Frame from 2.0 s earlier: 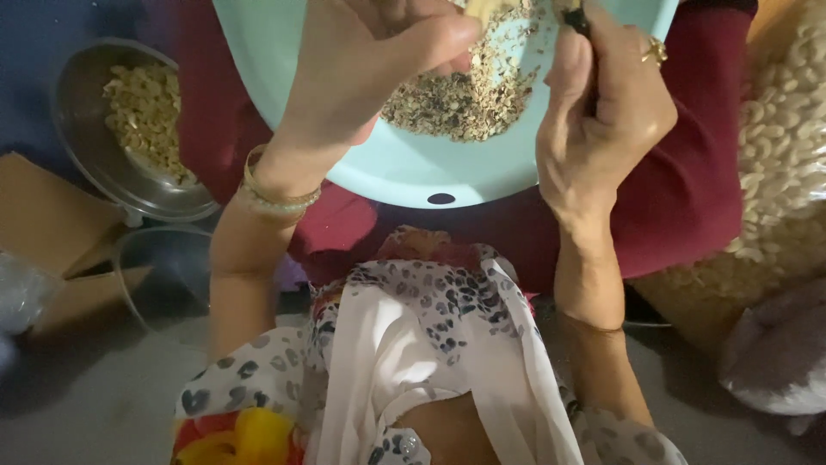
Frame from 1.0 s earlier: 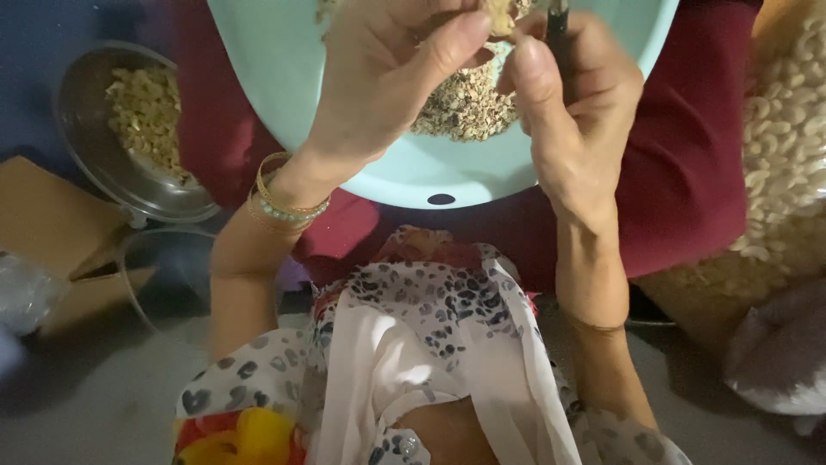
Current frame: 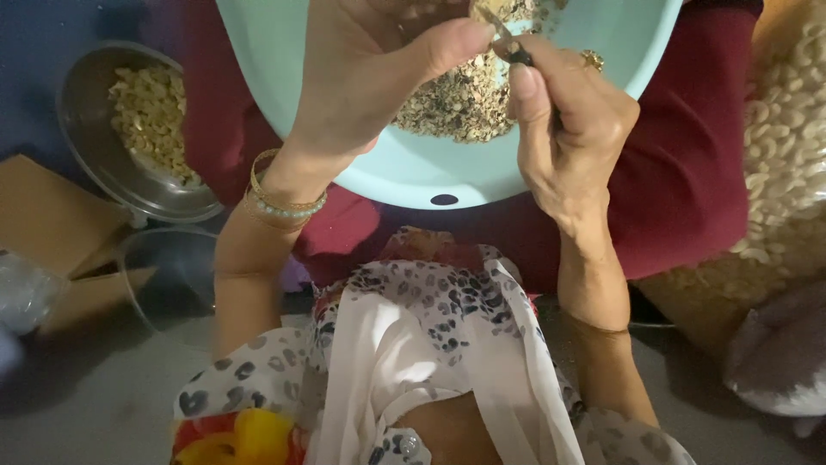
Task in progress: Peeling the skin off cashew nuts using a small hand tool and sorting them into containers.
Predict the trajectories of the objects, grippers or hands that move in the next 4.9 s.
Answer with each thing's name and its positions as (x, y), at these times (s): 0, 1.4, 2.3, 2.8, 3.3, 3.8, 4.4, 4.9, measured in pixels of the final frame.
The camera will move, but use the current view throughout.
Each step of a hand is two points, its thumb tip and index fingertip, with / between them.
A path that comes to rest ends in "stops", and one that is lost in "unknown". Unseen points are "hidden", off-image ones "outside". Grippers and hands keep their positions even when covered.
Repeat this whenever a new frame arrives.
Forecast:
small black-handled knife: (515, 52) (512, 47) (540, 24) (509, 46) (523, 21) (512, 48) (511, 38) (518, 31)
left hand: (475, 41)/(458, 33) (477, 31)/outside (474, 36)/(465, 10) (474, 38)/(470, 9) (480, 42)/(481, 22) (469, 36)/(466, 13) (469, 36)/(459, 35) (467, 50)/(468, 30)
right hand: (516, 65)/(507, 43) (513, 57)/(510, 38) (538, 33)/(529, 11) (512, 58)/(505, 46) (522, 42)/(515, 8) (514, 60)/(510, 41) (509, 50)/(511, 33) (518, 40)/(525, 15)

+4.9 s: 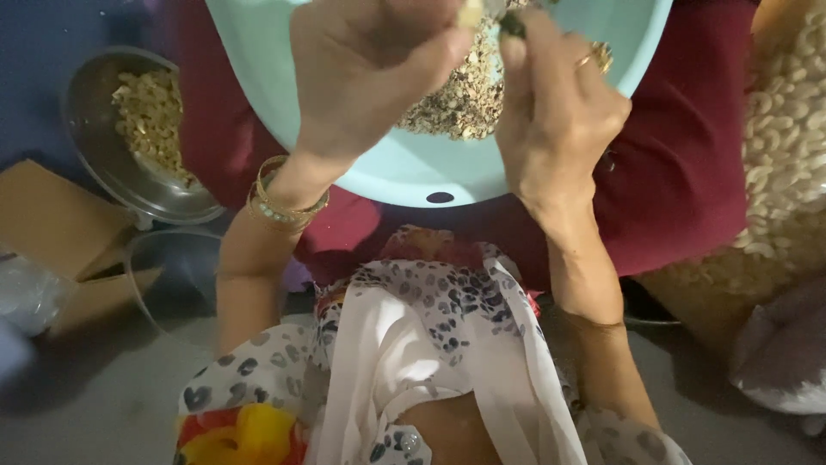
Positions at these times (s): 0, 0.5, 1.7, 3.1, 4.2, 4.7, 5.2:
small black-handled knife: (510, 23) (504, 35) (504, 39) (546, 8) (521, 12) (528, 9) (556, 20)
left hand: (458, 43)/(457, 23) (458, 32)/(453, 9) outside (435, 15)/outside (443, 17)/outside (436, 13)/outside (454, 19)/(476, 10)
right hand: (510, 33)/(517, 7) (503, 47)/(501, 29) (503, 50)/(499, 35) (543, 29)/(517, 16) (517, 22)/outside (524, 24)/(510, 8) (518, 31)/outside

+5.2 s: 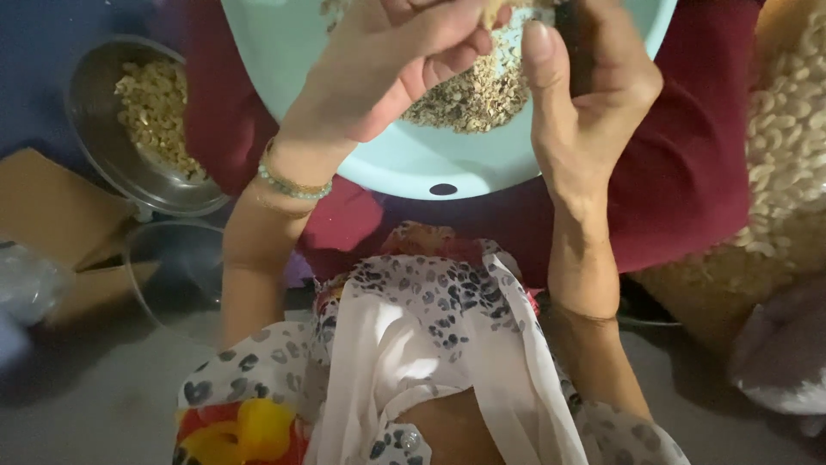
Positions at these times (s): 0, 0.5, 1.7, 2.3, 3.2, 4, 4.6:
small black-handled knife: (565, 18) (563, 11) (506, 48) (541, 4) (506, 49) (523, 39) (507, 46)
cashew nut: (492, 12) (496, 22) outside (463, 17) outside (455, 5) outside
left hand: (463, 16)/(485, 7) (487, 43)/(485, 16) (470, 15)/outside (465, 44)/(452, 8) (464, 15)/outside (446, 35)/outside (461, 17)/outside
right hand: (526, 29)/outside (534, 25)/outside (510, 62)/(501, 36) (534, 26)/outside (505, 62)/(498, 42) (521, 53)/(498, 40) (506, 63)/(495, 44)

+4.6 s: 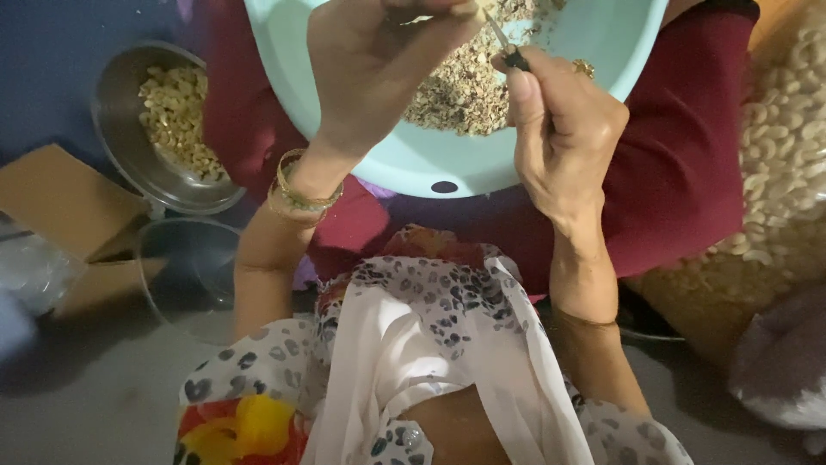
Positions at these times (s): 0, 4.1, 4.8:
small black-handled knife: (512, 57) outside outside
right hand: (511, 72)/(501, 55) (659, 20)/(613, 6) (660, 8)/outside

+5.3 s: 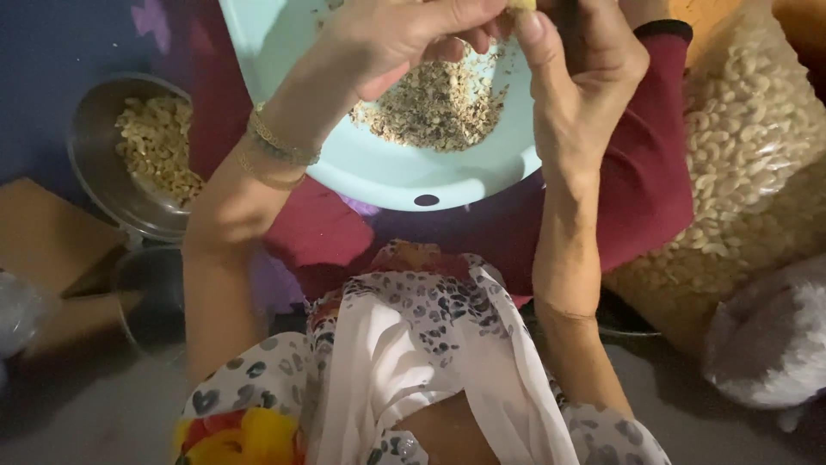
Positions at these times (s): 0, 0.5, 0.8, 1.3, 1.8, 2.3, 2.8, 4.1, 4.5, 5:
small black-handled knife: (568, 21) (547, 18) (535, 54) (525, 52) (524, 41) (537, 39) (564, 36) (521, 62) stops
cashew nut: (521, 5) (517, 24) (503, 16) (505, 11) (495, 14) (491, 18) (503, 24) (485, 32) stops
left hand: (495, 4)/(506, 18) (491, 36)/(507, 22) (482, 21)/(490, 21) (485, 21)/(484, 14) (485, 19)/(482, 21) (467, 18)/(484, 20) (473, 24)/(496, 27) (462, 40)/(478, 22) (463, 42)/(476, 17) (454, 33)/(469, 21)
right hand: (521, 17)/outside (569, 14)/(531, 9) (532, 64)/(516, 57) (522, 60)/(509, 62) (528, 49)/(531, 32) (532, 54)/(518, 37) (519, 56)/(546, 19) (515, 72)/(509, 57) (510, 62)/(503, 59) (517, 68)/(505, 56)

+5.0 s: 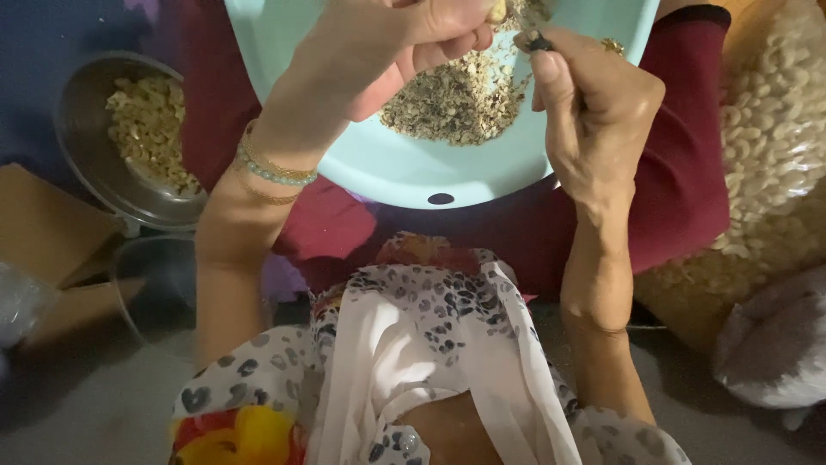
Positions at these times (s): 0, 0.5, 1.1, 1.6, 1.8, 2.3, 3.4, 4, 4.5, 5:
small black-handled knife: (538, 43) (534, 33) (539, 24) (546, 26) (543, 27) (528, 36) (535, 22) (533, 22) (532, 25) (524, 35)
left hand: (468, 14)/outside (464, 15)/(477, 4) outside/(487, 2) (481, 2)/(492, 10) (481, 7)/(498, 5) (461, 15)/(485, 7) (466, 16)/(487, 17) (473, 7)/(477, 34) (467, 12)/(478, 23) unknown
right hand: (536, 52)/(523, 38) (531, 37)/(538, 18) (543, 25)/outside (545, 40)/outside (542, 41)/(537, 2) (530, 49)/(514, 26) (537, 11)/(553, 1) (533, 36)/(527, 3) (534, 39)/(524, 6) (514, 42)/(522, 12)

